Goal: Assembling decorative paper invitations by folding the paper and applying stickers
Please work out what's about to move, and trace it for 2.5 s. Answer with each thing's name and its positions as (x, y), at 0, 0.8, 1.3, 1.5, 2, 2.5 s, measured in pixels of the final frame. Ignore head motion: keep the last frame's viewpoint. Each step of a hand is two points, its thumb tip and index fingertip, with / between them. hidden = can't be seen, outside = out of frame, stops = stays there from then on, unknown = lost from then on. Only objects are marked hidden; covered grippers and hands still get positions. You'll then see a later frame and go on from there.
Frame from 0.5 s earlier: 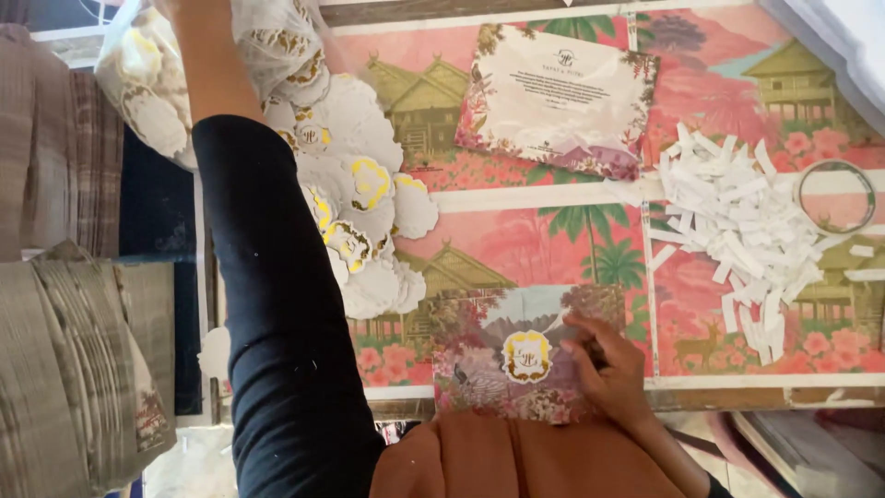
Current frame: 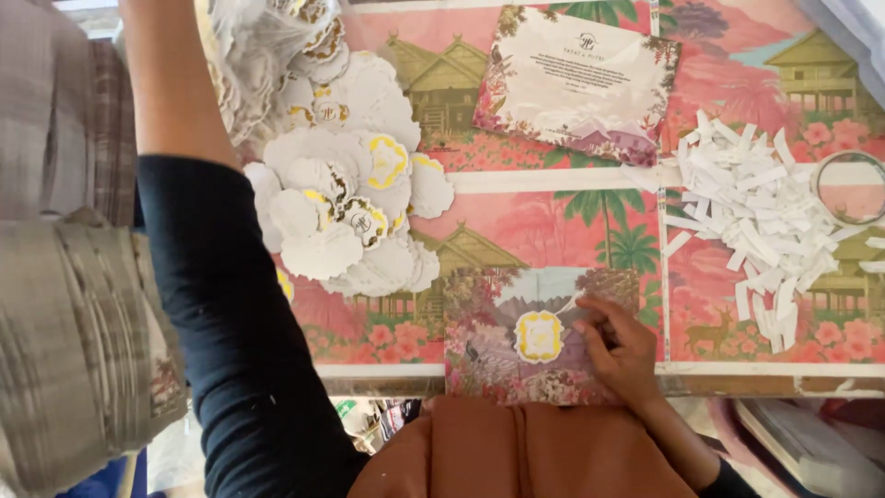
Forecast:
floral folding invitation card: (539, 336) (537, 337) (537, 340) (535, 339) (547, 401) (547, 401)
white scalloped sticker: hidden hidden (332, 237) (331, 253) (535, 371) (566, 369)
right hand: (581, 325)/(581, 304) (595, 355)/(627, 314) (587, 371)/(601, 337) (587, 370)/(596, 343) (554, 394)/(562, 373) (597, 354)/(595, 353)

